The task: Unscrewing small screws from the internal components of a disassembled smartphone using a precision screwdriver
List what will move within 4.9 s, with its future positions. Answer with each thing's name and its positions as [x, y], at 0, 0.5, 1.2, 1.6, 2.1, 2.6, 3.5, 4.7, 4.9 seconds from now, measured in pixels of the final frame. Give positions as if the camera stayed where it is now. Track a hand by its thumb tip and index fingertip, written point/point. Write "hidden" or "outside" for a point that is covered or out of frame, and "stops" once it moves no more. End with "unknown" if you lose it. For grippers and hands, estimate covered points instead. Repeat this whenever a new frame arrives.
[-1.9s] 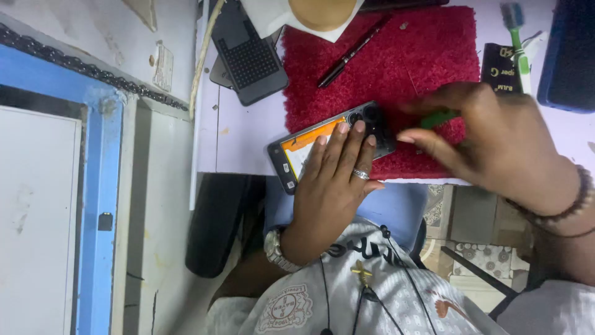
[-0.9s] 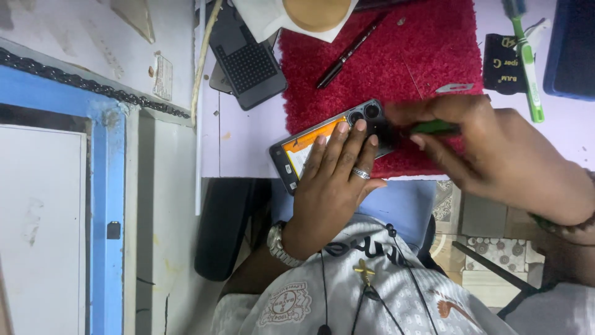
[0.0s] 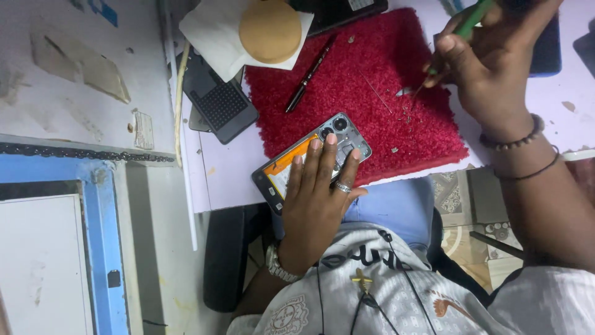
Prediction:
green precision screwdriver: [462, 31] [443, 29] [441, 52] [437, 57] [445, 57] [445, 66] [446, 73] [436, 77] [383, 66]
left hand: [367, 193]/[358, 151] [368, 189]/[358, 149] [380, 162]/[356, 130] [381, 128]/[378, 131] [386, 132]/[380, 117] [386, 129]/[379, 124] [382, 128]/[378, 123] [369, 169]/[348, 147] [373, 185]/[337, 143]
right hand: [441, 35]/outside [416, 33]/outside [419, 55]/[488, 12] [414, 69]/[471, 22] [421, 68]/[485, 19] [418, 76]/[487, 31] [418, 83]/[490, 38] [408, 84]/[490, 43] [359, 81]/[410, 40]

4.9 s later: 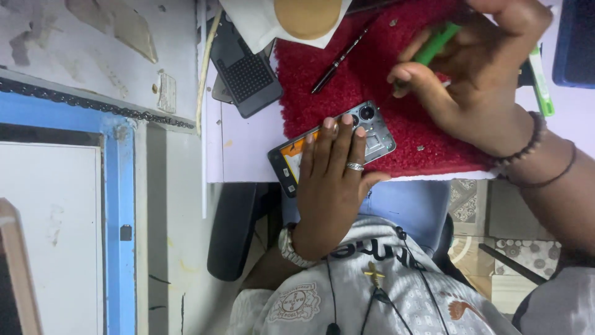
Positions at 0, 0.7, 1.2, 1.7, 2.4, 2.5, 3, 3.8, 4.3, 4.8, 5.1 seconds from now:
green precision screwdriver: [431, 48] [401, 53] [410, 65] [409, 66] [406, 67] [398, 77] [406, 80] [471, 36] [469, 59] [421, 108] [415, 110]
left hand: [393, 178]/[363, 129] [392, 178]/[362, 126] [390, 180]/[361, 130] [391, 181]/[362, 132] [391, 181]/[365, 134] [389, 182]/[365, 135] [390, 181]/[366, 131] [344, 178]/[357, 170] [364, 196]/[363, 160] [359, 154]/[356, 152] [361, 156]/[355, 152]
right hand: [400, 63]/[470, 20] [387, 82]/[417, 21] [374, 93]/[413, 57] [379, 95]/[416, 43] [381, 106]/[420, 40] [400, 101]/[384, 70] [393, 103]/[391, 67] [448, 45]/outside [443, 65]/[522, 19] [400, 110]/[475, 76] [394, 112]/[465, 79]

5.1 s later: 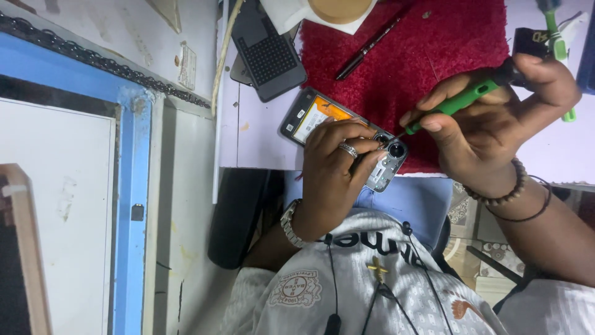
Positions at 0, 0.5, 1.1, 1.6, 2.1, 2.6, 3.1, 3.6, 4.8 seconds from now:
green precision screwdriver: [455, 103] [454, 108] [452, 108] [449, 108] [464, 90] [473, 85] [473, 86] [454, 106] [457, 113]
left hand: [384, 149]/[379, 144] [383, 147]/[379, 144] [383, 147]/[379, 145] [393, 165]/[376, 141] [352, 185]/[343, 167] [363, 164]/[361, 164] [372, 219]/[361, 175] [381, 193]/[364, 153] [380, 188]/[363, 154]
right hand: [428, 105]/[518, 73] [425, 112]/[517, 77] [423, 111]/[511, 79] [422, 114]/[507, 79] [449, 93]/[526, 42] [458, 90]/[536, 40] [447, 89]/[540, 52] [433, 117]/[504, 91] [422, 127]/[452, 99]

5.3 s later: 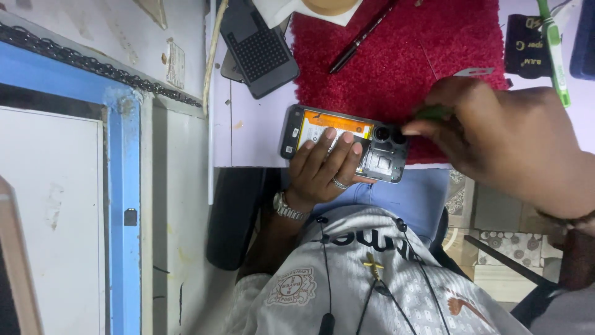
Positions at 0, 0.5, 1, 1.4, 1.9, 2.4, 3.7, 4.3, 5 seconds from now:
green precision screwdriver: [433, 113] [529, 56] [522, 62] [521, 61] [442, 74] [437, 79] [455, 92] [453, 91] [437, 93]
left hand: [376, 181]/[358, 148] [374, 181]/[358, 147] [375, 180]/[358, 146] [375, 181]/[358, 146] [376, 180]/[357, 146] [376, 179]/[357, 147] [379, 132]/[375, 131] [379, 131]/[375, 130] [356, 177]/[346, 149]
right hand: [411, 137]/[441, 95] [505, 43]/[572, 38] [496, 47]/[578, 38] [492, 46]/[579, 33] [410, 78]/[498, 40] [406, 84]/[490, 44] [433, 93]/[522, 61] [425, 94]/[517, 60] [404, 98]/[494, 64]

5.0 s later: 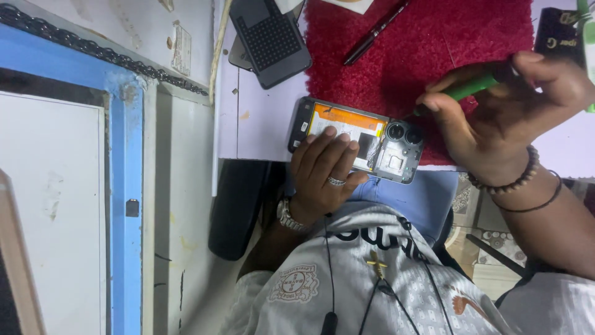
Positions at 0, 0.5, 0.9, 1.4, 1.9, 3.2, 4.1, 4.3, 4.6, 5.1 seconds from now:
opened smartphone with orange and white battery: [356, 140] [354, 139] [356, 140] [361, 140] [361, 140] [361, 140] [361, 140] [359, 140] [361, 148] [370, 128]
green precision screwdriver: [460, 92] [416, 113] [427, 126] hidden hidden [446, 100] outside [584, 1] [589, 4] [593, 14]
left hand: [365, 176]/[356, 146] [383, 186]/[354, 149] [380, 179]/[356, 150] [384, 180]/[359, 151] [381, 178]/[360, 150] [383, 180]/[360, 149] [414, 186]/[404, 156] [413, 189]/[404, 160] [382, 218]/[383, 189] [392, 190]/[398, 165]
right hand: [423, 96]/[528, 64] [388, 138]/[404, 94] [424, 140]/[393, 93] [425, 133]/[396, 102] [449, 121]/[407, 115] [418, 125]/[446, 81] outside [543, 1]/outside outside [556, 5]/outside

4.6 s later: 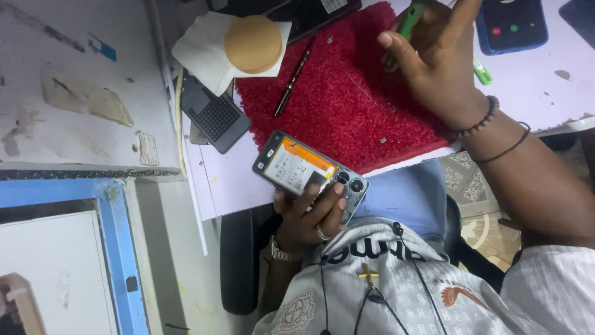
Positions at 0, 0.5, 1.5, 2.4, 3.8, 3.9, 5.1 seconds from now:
opened smartphone with orange and white battery: [310, 176] [308, 159] [304, 161] stops
green precision screwdriver: [406, 28] [408, 35] [341, 107] [312, 124] [328, 158] stops
left hand: [347, 229]/[341, 204] [346, 203]/[341, 181] [341, 213]/[314, 180] [344, 207]/[322, 179] [321, 177]/[317, 177] stops
right hand: [383, 31]/outside [384, 37]/outside [323, 114]/[349, 73] [297, 128]/[313, 90] [315, 177]/[324, 159] [338, 172]/[303, 151] [323, 186]/[331, 160]

